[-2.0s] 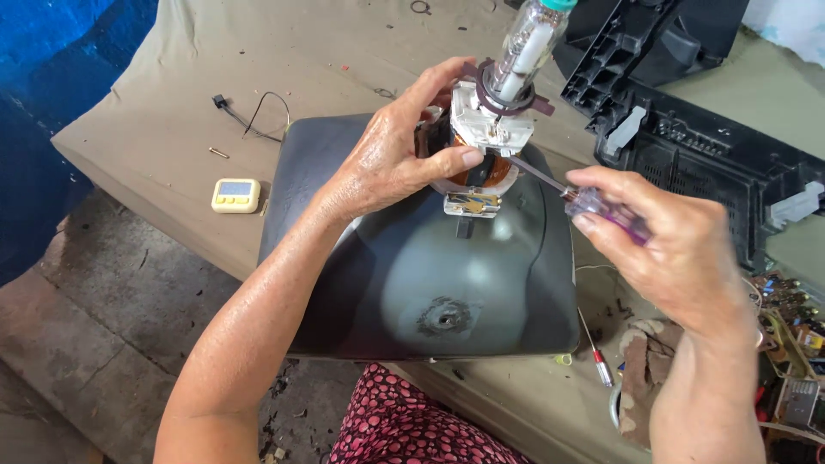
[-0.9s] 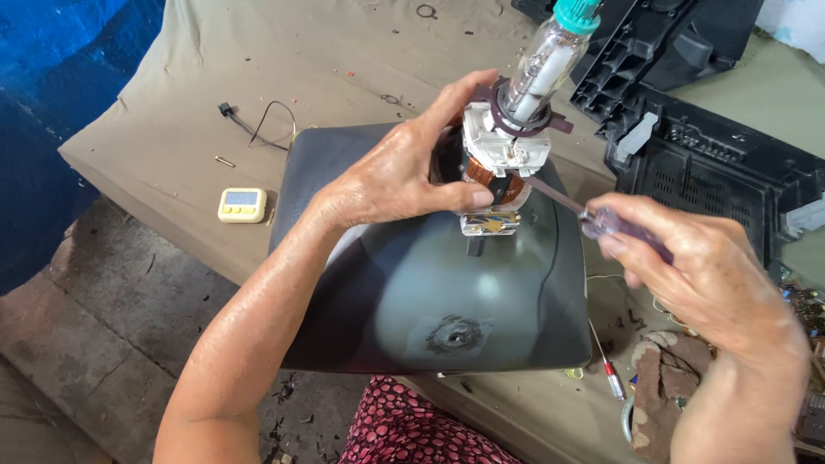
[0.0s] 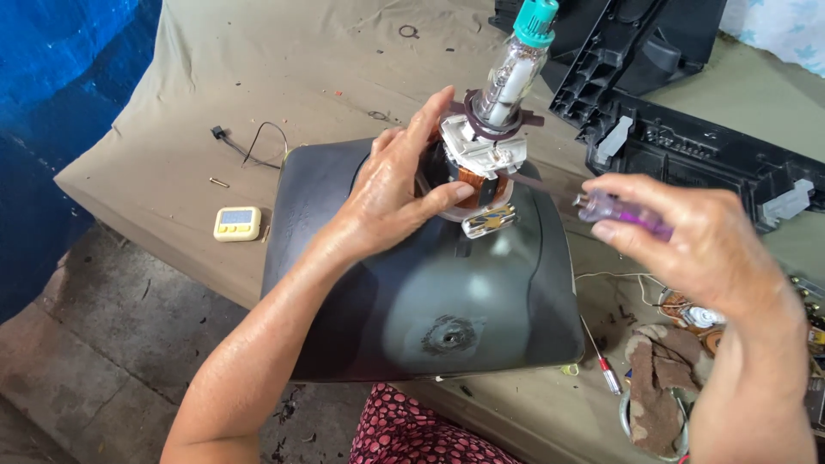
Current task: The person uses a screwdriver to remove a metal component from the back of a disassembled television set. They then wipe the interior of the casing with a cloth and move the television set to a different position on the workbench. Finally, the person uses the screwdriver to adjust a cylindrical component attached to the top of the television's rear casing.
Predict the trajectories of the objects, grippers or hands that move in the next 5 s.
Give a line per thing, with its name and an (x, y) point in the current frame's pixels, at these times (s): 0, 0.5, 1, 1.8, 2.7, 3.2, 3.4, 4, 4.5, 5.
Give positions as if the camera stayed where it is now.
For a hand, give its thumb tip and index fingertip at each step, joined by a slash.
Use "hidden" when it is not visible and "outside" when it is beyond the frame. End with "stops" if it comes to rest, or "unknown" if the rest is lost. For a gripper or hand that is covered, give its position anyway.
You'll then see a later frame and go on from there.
purple-handled screwdriver: (590, 204) (590, 238) (535, 240) (559, 239) (639, 239) (605, 281) (620, 294) (623, 310) (645, 305) (610, 220)
copper and white deflection yoke of picture tube: (480, 170) (481, 167) (470, 168) (471, 171) (490, 171) (509, 174) (506, 177) (471, 164) (515, 176) (542, 171)
left hand: (464, 189)/(448, 92) (471, 181)/(434, 79) (428, 115)/(455, 79) (461, 158)/(439, 60) (502, 119)/(504, 94) (501, 117)/(503, 90) (501, 116)/(484, 102) (469, 118)/(465, 118) (494, 133)/(498, 97) (534, 143)/(506, 55)
right hand: (601, 240)/(592, 192) (598, 267)/(596, 223) (541, 274)/(552, 235) (570, 276)/(583, 228) (648, 270)/(660, 233) (602, 313)/(615, 281) (617, 319)/(629, 299) (614, 329)/(622, 324) (637, 329)/(641, 317) (614, 252)/(626, 216)

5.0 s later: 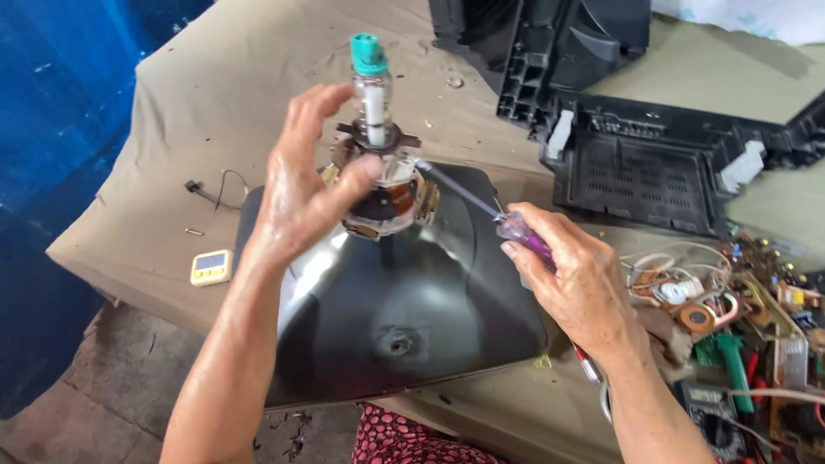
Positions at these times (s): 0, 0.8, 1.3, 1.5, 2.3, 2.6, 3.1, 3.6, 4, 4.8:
purple-handled screwdriver: (500, 218) (488, 247) (458, 275) (439, 273) (313, 280) (221, 267) (193, 238) (207, 224) (232, 232) (193, 225)
copper and white deflection yoke of picture tube: (384, 187) (368, 180) (369, 183) (362, 187) (307, 196) (307, 196) (321, 186) (307, 188) (312, 184) (321, 180)
left hand: (375, 163)/(353, 91) (362, 227)/(322, 140) (381, 238)/(321, 169) (364, 233)/(312, 173) (313, 322)/(325, 284) (220, 298)/(217, 282) (174, 252)/(164, 235) (197, 232)/(178, 221) (221, 246)/(202, 233) (193, 246)/(165, 222)
right hand: (510, 246)/(511, 212) (487, 290)/(494, 243) (466, 315)/(469, 271) (449, 314)/(455, 268) (333, 329)/(334, 283) (315, 273)/(321, 225) (330, 201)/(348, 163) (319, 205)/(341, 166) (326, 205)/(369, 152) (339, 192)/(373, 139)

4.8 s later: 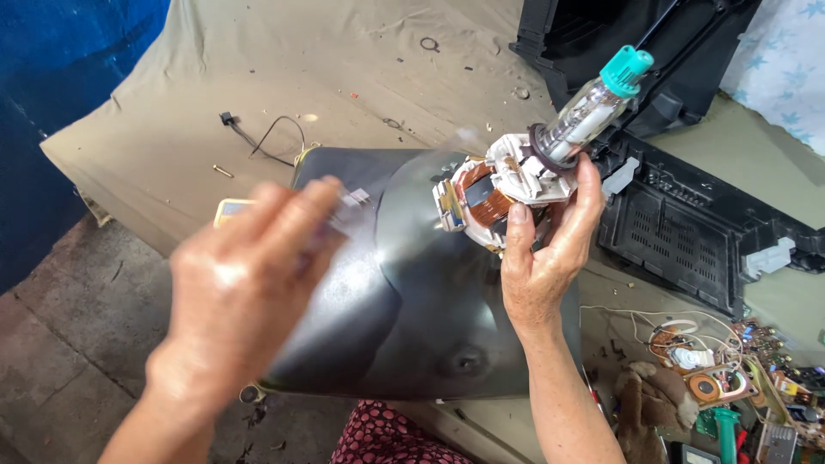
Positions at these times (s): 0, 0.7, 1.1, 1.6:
purple-handled screwdriver: (355, 200) (370, 95) (408, 81) (410, 71)
copper and white deflection yoke of picture tube: (508, 188) (507, 179) (508, 172) (511, 172)
left hand: (341, 222)/(330, 189) (340, 89)/(361, 68) (377, 82)/(409, 54) (377, 71)/(416, 48)

